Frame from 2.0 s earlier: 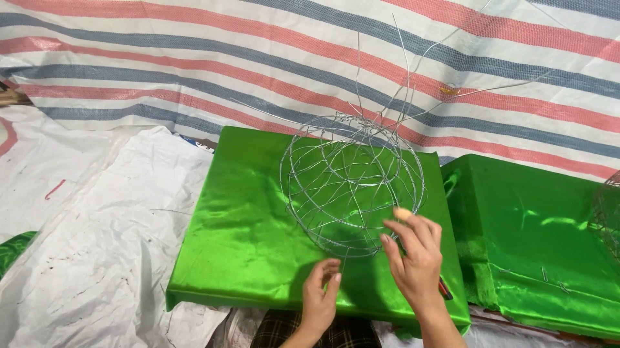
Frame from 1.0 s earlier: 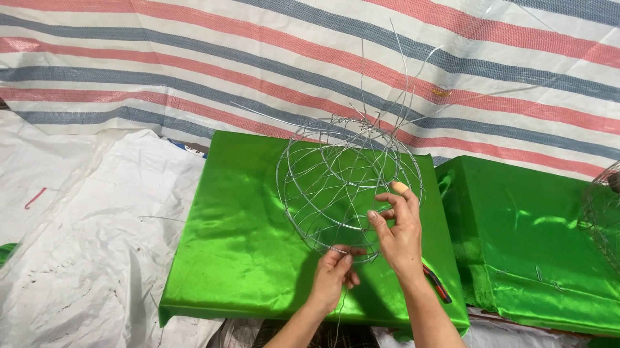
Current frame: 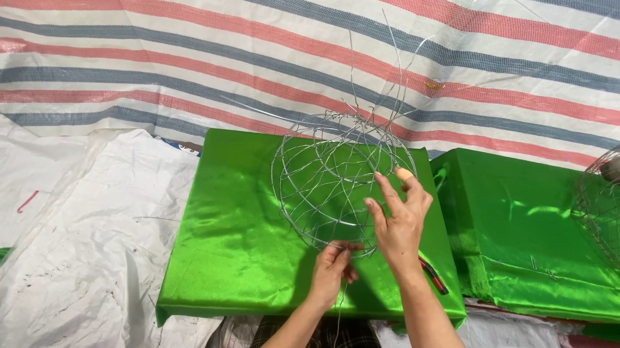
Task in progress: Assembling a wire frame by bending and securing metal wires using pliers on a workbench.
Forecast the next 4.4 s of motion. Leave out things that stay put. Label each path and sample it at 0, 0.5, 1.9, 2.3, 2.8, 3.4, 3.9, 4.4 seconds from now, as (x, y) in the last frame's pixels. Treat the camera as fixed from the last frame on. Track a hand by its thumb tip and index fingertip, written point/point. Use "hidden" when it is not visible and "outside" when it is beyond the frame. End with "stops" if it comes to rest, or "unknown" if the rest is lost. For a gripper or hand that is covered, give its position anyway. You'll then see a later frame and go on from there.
silver wire cage frame: (345, 184) (345, 183) (345, 180) (347, 174) (353, 141) (349, 144) stops
left hand: (350, 251)/(355, 249) (350, 251)/(354, 249) (355, 268)/(338, 248) (353, 247)/(344, 234) (370, 193)/(355, 184) (367, 189)/(351, 190) (363, 182)/(345, 200) (356, 227)/(364, 214)
right hand: (366, 200)/(377, 176) (366, 191)/(375, 158) (356, 192)/(368, 160) (360, 181)/(371, 148) (375, 230)/(374, 217) (358, 249)/(352, 222) (347, 239)/(342, 225) (351, 237)/(345, 229)

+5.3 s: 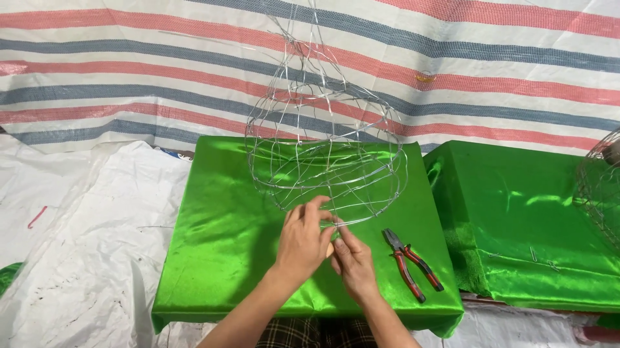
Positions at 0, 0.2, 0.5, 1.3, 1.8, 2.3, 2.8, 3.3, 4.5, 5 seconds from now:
silver wire cage frame: (326, 146) (327, 148) (326, 154) (331, 150) (330, 149) (329, 151) (348, 153) (340, 160) (335, 164) (341, 168)
left hand: (334, 228)/(327, 200) (340, 239)/(324, 208) (334, 238)/(343, 250) (337, 229)/(352, 236) (350, 248)/(349, 214) (355, 262)/(348, 221) (356, 265)/(360, 233) (354, 271)/(357, 251) (352, 266)/(362, 261) (360, 277)/(365, 261)
right hand: (334, 241)/(331, 219) (335, 250)/(328, 232) (333, 265)/(327, 260) (339, 254)/(336, 256) (353, 242)/(352, 234) (365, 253)/(368, 247) (363, 266)/(345, 257) (356, 268)/(342, 258) (353, 252)/(349, 236) (357, 261)/(373, 249)

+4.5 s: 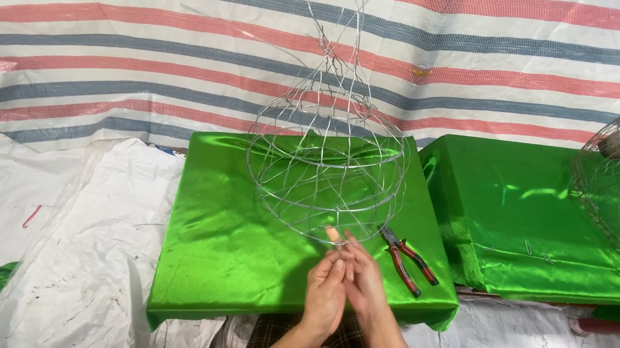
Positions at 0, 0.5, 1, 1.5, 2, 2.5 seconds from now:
silver wire cage frame: (327, 159) (333, 164) (332, 169) (308, 169) (308, 166) (323, 163)
left hand: (344, 262)/(354, 258) (352, 274)/(358, 257) (325, 270)/(350, 258) (332, 267)/(349, 249) (337, 264)/(348, 240) (339, 275)/(329, 240)
right hand: (346, 249)/(343, 232) (350, 257)/(367, 245) (349, 261)/(355, 239) (346, 270)/(354, 237) (348, 256)/(357, 224) (354, 245)/(360, 224)

